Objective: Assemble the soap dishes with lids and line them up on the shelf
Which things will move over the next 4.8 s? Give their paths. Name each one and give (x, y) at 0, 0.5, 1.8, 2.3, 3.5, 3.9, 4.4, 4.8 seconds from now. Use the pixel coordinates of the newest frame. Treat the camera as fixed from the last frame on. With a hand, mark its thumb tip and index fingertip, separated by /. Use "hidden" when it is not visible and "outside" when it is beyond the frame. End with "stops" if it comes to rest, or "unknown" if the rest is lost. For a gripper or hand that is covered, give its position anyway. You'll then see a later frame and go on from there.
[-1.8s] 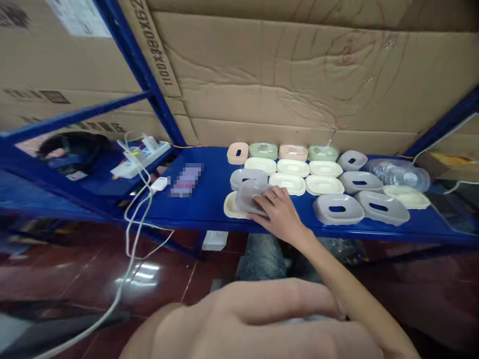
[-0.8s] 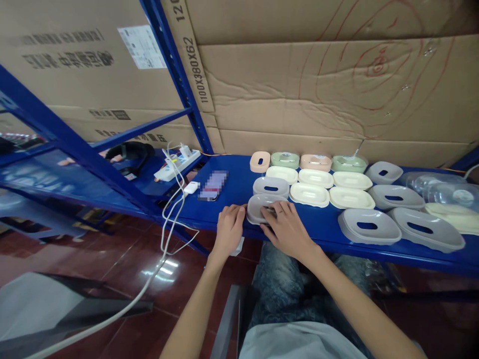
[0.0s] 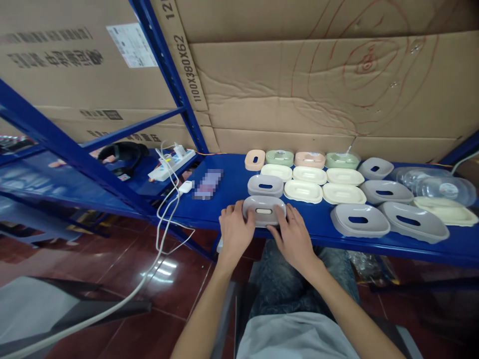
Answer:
gray slotted soap dish: (264, 210) (268, 203) (284, 203) (283, 209) stops
clear plastic lid: (310, 158) (310, 158) hidden (284, 206) stops
left hand: (249, 208)/(248, 203) (257, 204)/(250, 185) (282, 219)/(276, 190) (282, 224)/(275, 192) (282, 228)/(277, 194) (285, 225)/(276, 194) (284, 226)/(277, 194) (278, 218)/(275, 194)
right hand: (270, 227)/(273, 205) (296, 212)/(303, 186) unknown

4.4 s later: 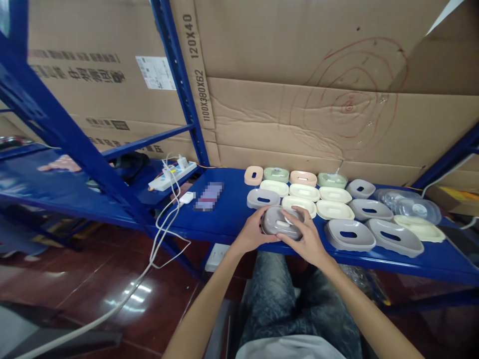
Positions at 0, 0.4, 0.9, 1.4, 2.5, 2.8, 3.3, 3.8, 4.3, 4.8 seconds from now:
gray slotted soap dish: (282, 224) (284, 225) (285, 221) (272, 214) (241, 203) (237, 189) (238, 175) (240, 171) (237, 173) (237, 173)
clear plastic lid: (282, 221) (283, 221) (285, 219) (270, 212) (241, 201) (237, 186) (238, 173) stops
left hand: (283, 238)/(275, 208) (278, 230)/(275, 208) (275, 229)/(272, 204) (254, 209)/(249, 197) (239, 213)/(240, 203) (238, 197)/(237, 190) (236, 179)/(239, 173) (239, 179)/(242, 169) (269, 187)/(271, 186) (255, 179)/(253, 179)
right hand: (280, 235)/(281, 212) (279, 237)/(280, 212) (295, 223)/(295, 211) (300, 219)/(294, 214) (288, 227)/(285, 227) (288, 228)/(285, 228) (288, 227)/(284, 228) (288, 227)/(284, 228) (292, 224)/(288, 221) (298, 223)/(296, 217)

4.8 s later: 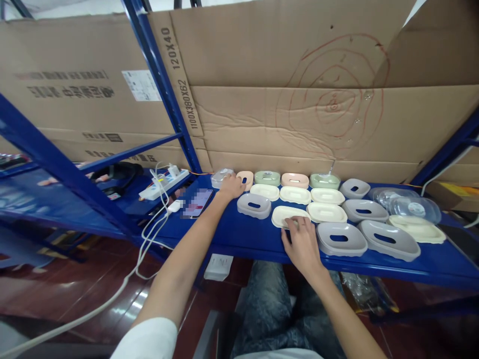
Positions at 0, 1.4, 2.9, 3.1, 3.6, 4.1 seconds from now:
gray slotted soap dish: (254, 205) (250, 211) (273, 235) (272, 236) (270, 232) (267, 220)
cream soap dish tray: (290, 216) (273, 232) hidden hidden hidden hidden
left hand: (244, 184)/(243, 184) (251, 221)/(245, 211) (275, 253)/(275, 222) (275, 254)/(276, 223) (273, 246)/(275, 223) (267, 234)/(270, 222)
right hand: (285, 229)/(284, 222) (276, 246)/(282, 217) (278, 250)/(277, 236) (274, 250)/(275, 222) (272, 239)/(273, 217) (322, 256)/(318, 235)

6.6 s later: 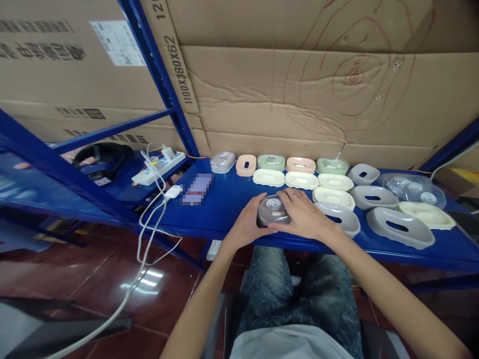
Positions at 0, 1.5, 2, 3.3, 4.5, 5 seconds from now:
gray slotted soap dish: (275, 211) (274, 213) (276, 214) (224, 190) (224, 176) (224, 178)
clear plastic lid: (275, 207) (274, 209) (276, 210) (223, 187) (224, 173) (224, 175)
gray slotted soap dish: (336, 220) (336, 220) (336, 220) (332, 220) (319, 216) (303, 208)
left hand: (276, 231)/(268, 194) (276, 230)/(271, 195) (277, 229)/(275, 195) (229, 199)/(217, 183) (233, 185)/(222, 170) (292, 225)/(293, 202)
right hand: (269, 225)/(275, 196) (270, 226)/(271, 194) (273, 232)/(276, 193) (325, 240)/(324, 218) (314, 238)/(309, 221) (317, 222)/(320, 196)

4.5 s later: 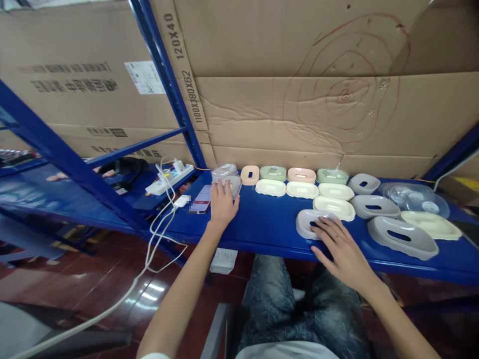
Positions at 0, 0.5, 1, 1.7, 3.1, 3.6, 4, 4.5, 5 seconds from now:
gray slotted soap dish: (318, 224) (302, 217) (267, 204) stops
cream soap dish tray: (334, 207) (334, 207) (334, 207) (334, 207) (334, 207) (334, 207) (334, 207) (334, 207) (307, 207)
left hand: (237, 195)/(227, 181) (292, 233)/(294, 211) (287, 241)/(293, 213) (289, 233)/(293, 213) (258, 217)/(259, 201) (258, 218)/(261, 200) (260, 218)/(261, 201) (263, 215)/(265, 196) (267, 219)/(271, 202)
right hand: (314, 247)/(309, 230) (316, 231)/(319, 205) (325, 245)/(324, 221) (324, 237)/(323, 220) (369, 223)/(375, 207) (400, 199)/(428, 193) unknown

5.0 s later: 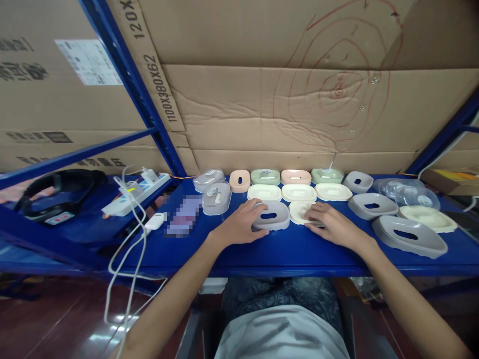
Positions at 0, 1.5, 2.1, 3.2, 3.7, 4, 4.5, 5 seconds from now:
gray slotted soap dish: (269, 215) (283, 218) (282, 221) stops
cream soap dish tray: (308, 212) (286, 231) hidden hidden hidden hidden hidden hidden
clear plastic lid: hidden hidden hidden (407, 188) (363, 199) (334, 206) (281, 218) (280, 217)
left hand: (268, 233)/(269, 212) (282, 236)/(287, 209) (282, 240)/(283, 204) (273, 237)/(271, 211) (273, 237)/(272, 211) (273, 238)/(271, 210) (274, 237)/(268, 204) (273, 235)/(266, 203)
right hand: (307, 224)/(306, 225) (307, 236)/(300, 210) (304, 238)/(293, 218) (393, 186)/(422, 176) unknown

